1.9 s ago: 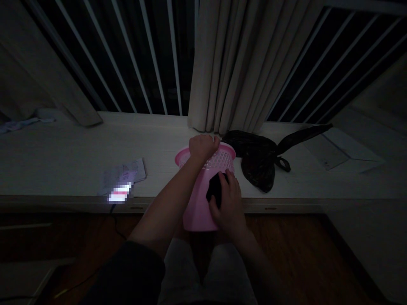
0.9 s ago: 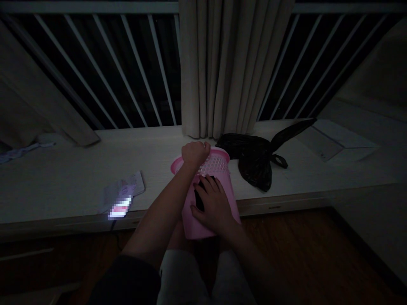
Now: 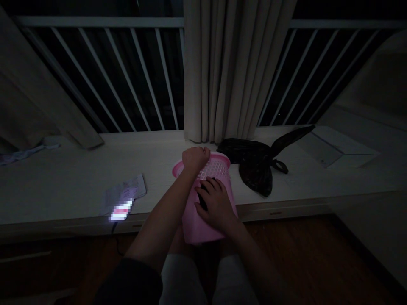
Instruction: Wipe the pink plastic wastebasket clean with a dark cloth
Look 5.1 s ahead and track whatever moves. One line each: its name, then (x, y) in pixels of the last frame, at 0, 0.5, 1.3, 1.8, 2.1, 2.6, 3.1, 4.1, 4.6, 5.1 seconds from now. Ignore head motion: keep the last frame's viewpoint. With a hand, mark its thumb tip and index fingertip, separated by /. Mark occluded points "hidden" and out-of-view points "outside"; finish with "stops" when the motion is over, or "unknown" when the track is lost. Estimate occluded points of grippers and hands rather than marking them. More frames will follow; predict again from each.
dark cloth: (204, 197) (202, 193) (203, 192) (207, 192) (210, 193) (215, 195) (203, 210) (225, 211) (207, 195) (210, 208)
left hand: (205, 148)/(199, 153) (204, 147)/(199, 153) (213, 149)/(204, 156) (220, 155)/(206, 154) (221, 154)/(208, 154) (222, 153)/(209, 153) (220, 154)/(207, 154) (219, 154)/(206, 154) stops
right hand: (196, 203)/(194, 188) (195, 199)/(194, 186) (194, 198)/(194, 185) (199, 196)/(199, 181) (203, 199)/(202, 185) (206, 200)/(209, 179) (195, 219)/(192, 198) (222, 194)/(227, 205) (204, 179)/(207, 186) (206, 190)/(210, 197)

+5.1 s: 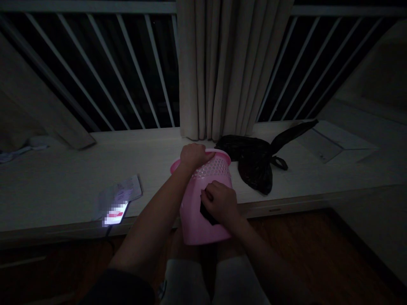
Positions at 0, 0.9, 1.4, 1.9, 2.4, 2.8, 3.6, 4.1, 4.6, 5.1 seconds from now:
dark cloth: (209, 210) (203, 212) (226, 198) (202, 214) (216, 192) (209, 196) (223, 197) (206, 203) (222, 213) (218, 192)
right hand: (204, 191)/(208, 199) (198, 194)/(201, 200) (223, 180)/(229, 189) (196, 195)/(199, 200) (214, 175)/(217, 183) (206, 180)/(209, 187) (221, 178)/(226, 188) (203, 184)/(206, 192) (221, 194)/(226, 204) (217, 174)/(221, 182)

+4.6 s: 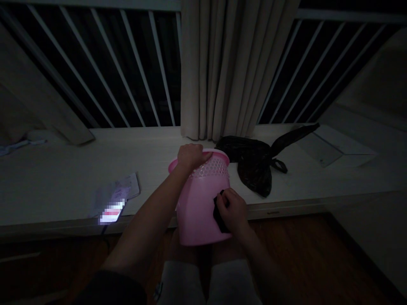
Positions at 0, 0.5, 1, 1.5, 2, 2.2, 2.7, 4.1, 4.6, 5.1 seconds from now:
dark cloth: (220, 213) (217, 192) (201, 196) (221, 204) (200, 189) (200, 203) (214, 219) (205, 194) (196, 211) (199, 223)
right hand: (219, 194)/(224, 205) (216, 174)/(220, 182) (195, 198)/(199, 202) (217, 193)/(223, 201) (197, 186)/(200, 191) (195, 202)/(198, 206) (211, 212)/(215, 222) (201, 200)/(203, 199) (192, 216)/(194, 217) (195, 232)/(199, 236)

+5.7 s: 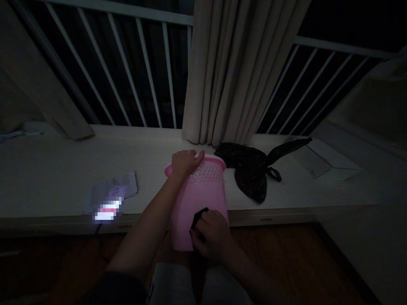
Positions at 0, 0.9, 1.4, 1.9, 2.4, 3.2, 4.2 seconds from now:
dark cloth: (199, 221) (203, 218) (206, 200) (196, 197) (206, 222) (209, 200) (197, 183)
right hand: (195, 229)/(198, 234) (199, 224)/(203, 230) (204, 192)/(207, 199) (192, 194)/(195, 198) (200, 221)/(205, 229) (207, 188)/(212, 196) (195, 179)/(196, 182)

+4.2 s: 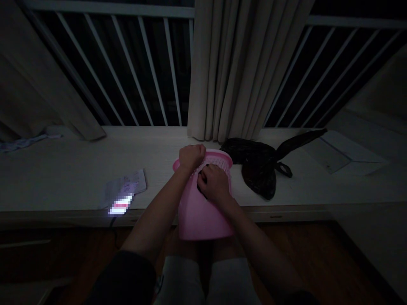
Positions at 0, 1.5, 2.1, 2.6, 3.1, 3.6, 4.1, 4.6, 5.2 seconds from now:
dark cloth: (203, 180) (206, 203) (203, 198) (206, 209) (207, 211) (209, 209) (209, 213) (212, 211) (214, 212)
right hand: (201, 175)/(202, 179) (203, 194)/(205, 200) (200, 187)/(202, 191) (202, 193)/(205, 201) (205, 196)/(207, 204) (205, 200)/(207, 206) (205, 200)/(207, 208) (207, 202)/(211, 211) (211, 201)/(215, 212)

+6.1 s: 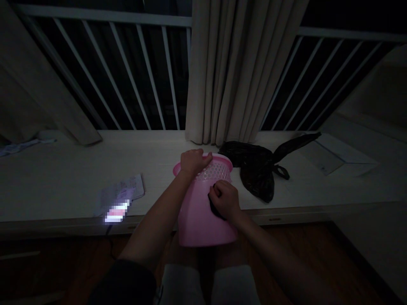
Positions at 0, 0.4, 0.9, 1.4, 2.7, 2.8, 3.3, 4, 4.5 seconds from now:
dark cloth: (215, 202) (214, 198) (210, 198) (206, 205) (208, 205) (208, 205) (207, 215) (211, 215) (220, 196)
left hand: (210, 153)/(201, 156) (210, 154)/(203, 155) (209, 152)/(199, 156) (218, 155)/(203, 156) (220, 156)/(204, 156) (220, 156)/(204, 156) (220, 155)/(204, 156) (215, 151)/(206, 156) (213, 151)/(206, 156)
right hand: (213, 188)/(219, 196) (213, 184)/(219, 192) (207, 185)/(211, 193) (202, 193)/(205, 200) (204, 193)/(208, 201) (204, 193)/(208, 201) (203, 205)/(207, 212) (207, 202)/(212, 212) (218, 182)/(225, 190)

